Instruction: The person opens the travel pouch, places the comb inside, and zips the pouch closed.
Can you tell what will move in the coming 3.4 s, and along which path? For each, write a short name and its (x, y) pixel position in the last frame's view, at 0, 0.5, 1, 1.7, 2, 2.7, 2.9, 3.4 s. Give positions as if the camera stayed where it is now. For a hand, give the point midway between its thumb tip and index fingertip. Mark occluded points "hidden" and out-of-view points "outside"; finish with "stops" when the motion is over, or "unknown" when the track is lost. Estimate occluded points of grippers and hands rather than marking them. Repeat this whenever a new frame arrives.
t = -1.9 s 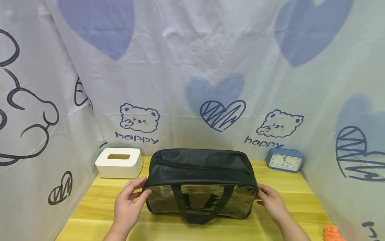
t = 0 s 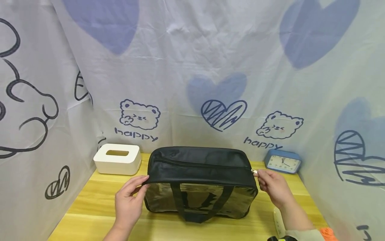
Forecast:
right hand: (250, 170) (247, 165) (238, 164) (219, 159) (208, 158) (179, 157) (171, 157) (161, 158)

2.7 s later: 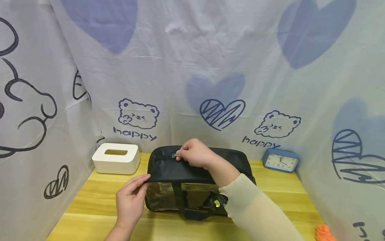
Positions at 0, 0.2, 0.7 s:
right hand: (177, 156) (170, 156) (160, 157)

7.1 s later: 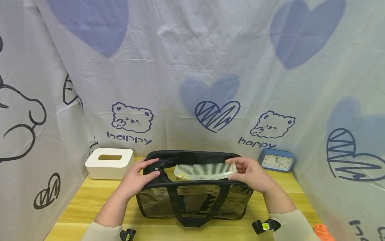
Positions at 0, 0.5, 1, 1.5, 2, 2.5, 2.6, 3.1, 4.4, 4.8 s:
pale plastic comb: (205, 172) (204, 174) (205, 174) (210, 175) (203, 199) hidden hidden hidden hidden hidden
right hand: (224, 167) (221, 166) (220, 166) (219, 166) (218, 165) (196, 159) (190, 157) (172, 161) (163, 174) (164, 166)

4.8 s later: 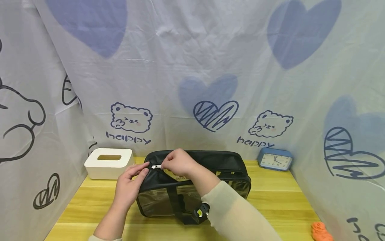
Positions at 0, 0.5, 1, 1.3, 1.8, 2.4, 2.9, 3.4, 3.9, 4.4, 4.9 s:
right hand: (163, 166) (162, 163) (162, 163) (167, 163) (184, 160) (211, 156) (222, 157) (237, 161) (247, 166) (251, 173) unknown

